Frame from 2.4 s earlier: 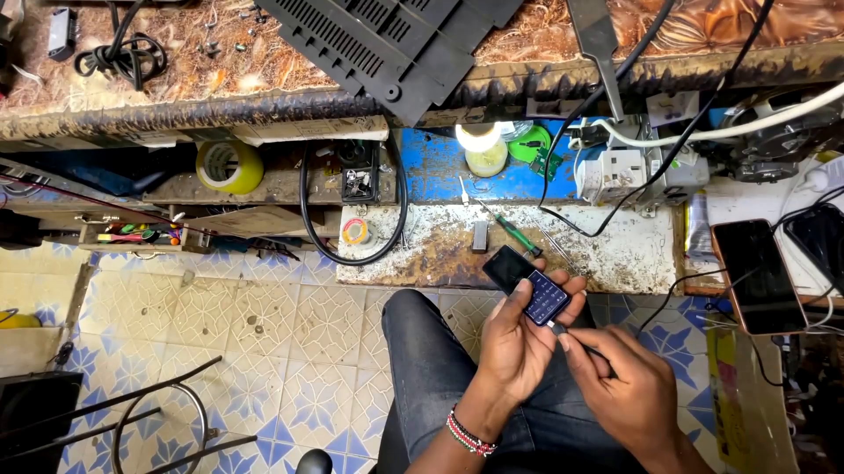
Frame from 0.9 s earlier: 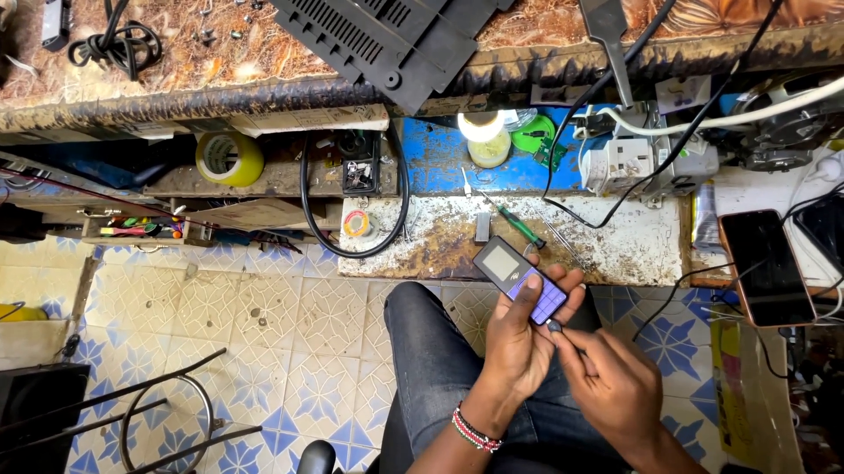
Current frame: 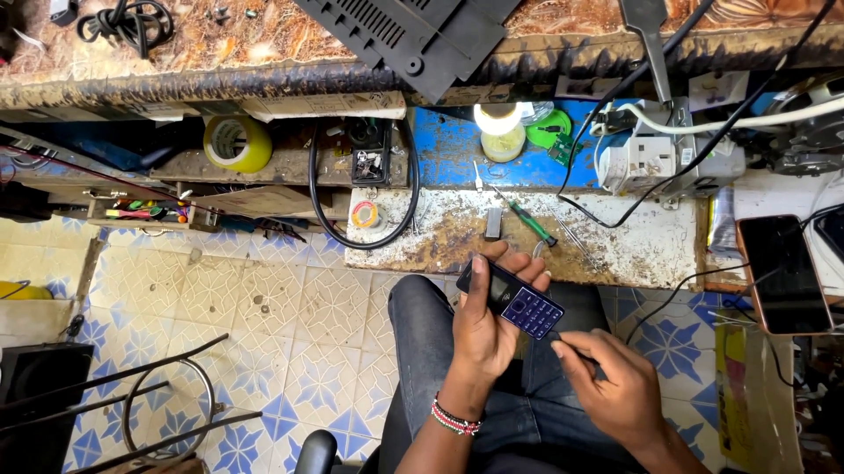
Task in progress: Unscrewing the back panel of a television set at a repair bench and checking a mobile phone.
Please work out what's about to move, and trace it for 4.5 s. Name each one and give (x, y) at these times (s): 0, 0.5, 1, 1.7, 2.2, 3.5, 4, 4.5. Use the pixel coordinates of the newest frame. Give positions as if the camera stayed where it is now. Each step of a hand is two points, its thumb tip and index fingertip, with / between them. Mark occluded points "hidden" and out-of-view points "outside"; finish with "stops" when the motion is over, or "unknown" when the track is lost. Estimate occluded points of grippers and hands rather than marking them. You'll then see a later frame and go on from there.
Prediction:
black keypad mobile phone: (512, 298) (535, 326) (529, 331) (568, 323) (566, 331) (518, 361) (499, 363) (507, 360)
thin black charging cable: (653, 313) (661, 311) (663, 321) (675, 323) (681, 338) (659, 343) hidden hidden
left hand: (479, 262)/(504, 248) (525, 293)/(546, 280) (512, 300)/(515, 294) (546, 327)/(568, 294) (557, 338)/(575, 300) (520, 353)/(515, 340) (506, 351)/(512, 328) (468, 331)/(514, 321)
right hand: (558, 352)/(561, 337) (556, 343)/(548, 323) (550, 355)/(545, 336) (583, 331)/(566, 306) (581, 343)/(571, 297) (562, 395)/(560, 380) unknown

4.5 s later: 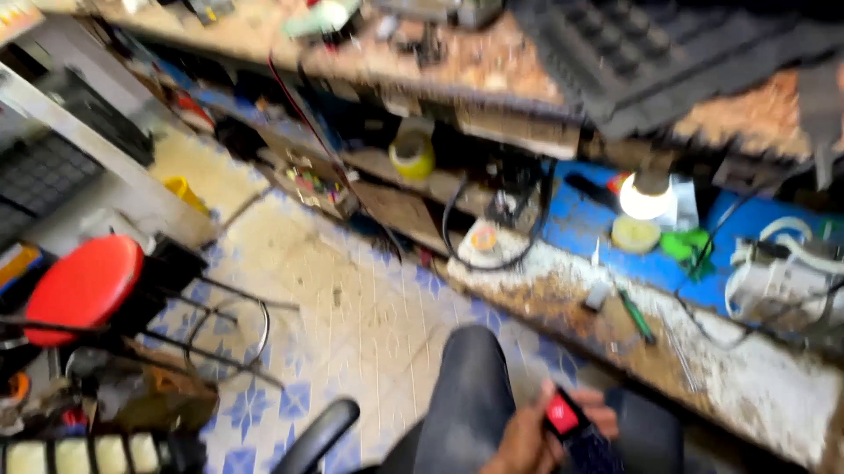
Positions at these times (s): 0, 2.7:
black keypad mobile phone: (578, 432) (575, 454)
left hand: (550, 381)/(598, 400) (545, 394)/(579, 405)

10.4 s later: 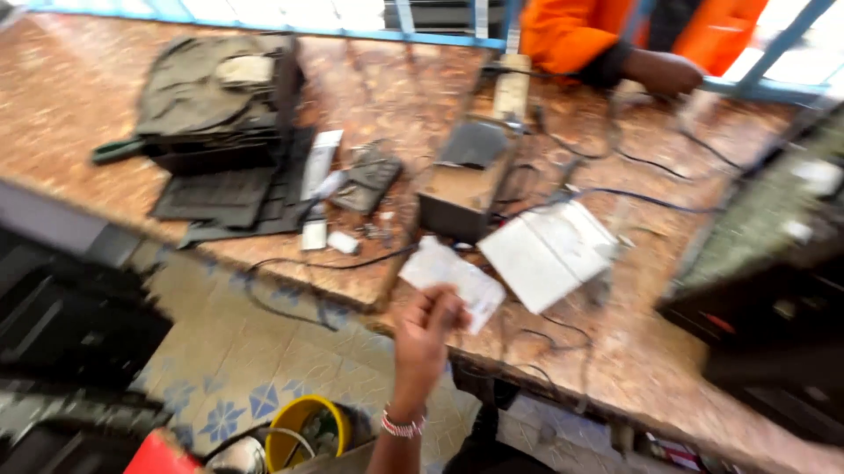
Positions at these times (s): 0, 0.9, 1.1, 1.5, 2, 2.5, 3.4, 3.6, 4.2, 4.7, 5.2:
left hand: (451, 300)/(455, 296) outside outside (805, 465)/(817, 472) outside outside outside outside outside outside outside

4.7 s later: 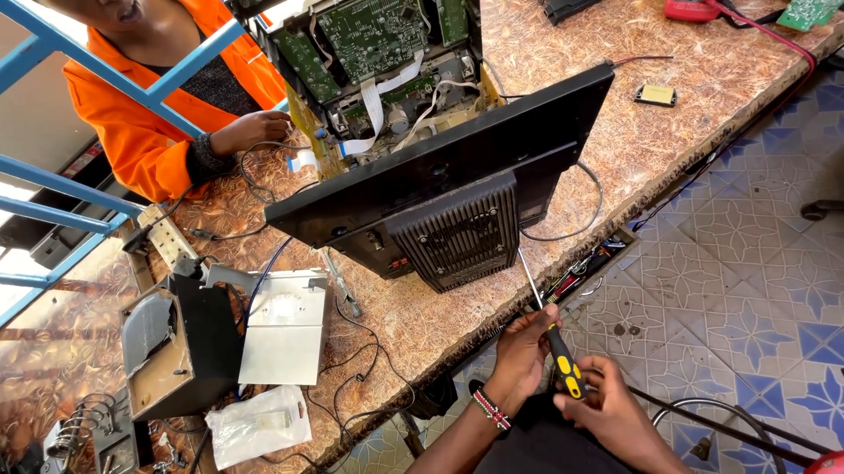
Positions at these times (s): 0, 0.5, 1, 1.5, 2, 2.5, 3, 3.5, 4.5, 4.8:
left hand: (555, 309)/(553, 312) (550, 311)/(565, 309) (552, 301)/(555, 311) (552, 318)/(563, 310) (544, 311)/(567, 311) (550, 304)/(566, 308) (542, 305)/(562, 304) (543, 303)/(561, 301) (542, 303)/(552, 298) (547, 299)/(554, 295)
right hand: (560, 392)/(575, 362) (596, 375)/(569, 379) (583, 371)/(566, 373) (559, 357)/(573, 350) (559, 346)/(559, 344) (555, 351)/(564, 336) (563, 337)/(543, 342) (566, 353)/(547, 355) (558, 348)/(551, 354) (565, 335)/(551, 350)

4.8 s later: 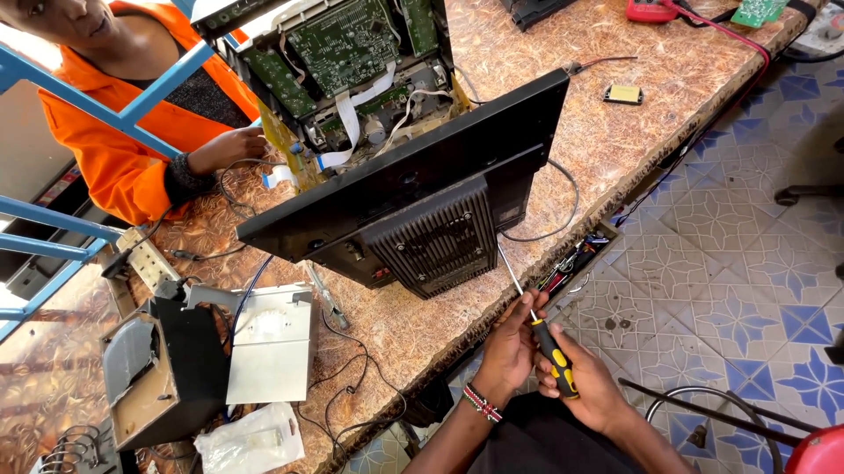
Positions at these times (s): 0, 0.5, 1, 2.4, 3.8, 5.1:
yellow and black screwdriver: (537, 321) (538, 324) (535, 322) (602, 287) (632, 340) (582, 332)
left hand: (529, 298)/(537, 293) (523, 301)/(540, 297) (520, 299)/(536, 296) (364, 303)/(331, 281) (461, 310)/(435, 298) (526, 286)/(522, 290)
right hand: (550, 332)/(537, 348) (552, 330)/(533, 348) (541, 340)/(543, 335) (569, 309)/(574, 306) (605, 328)/(595, 324) (639, 356)/(622, 345)

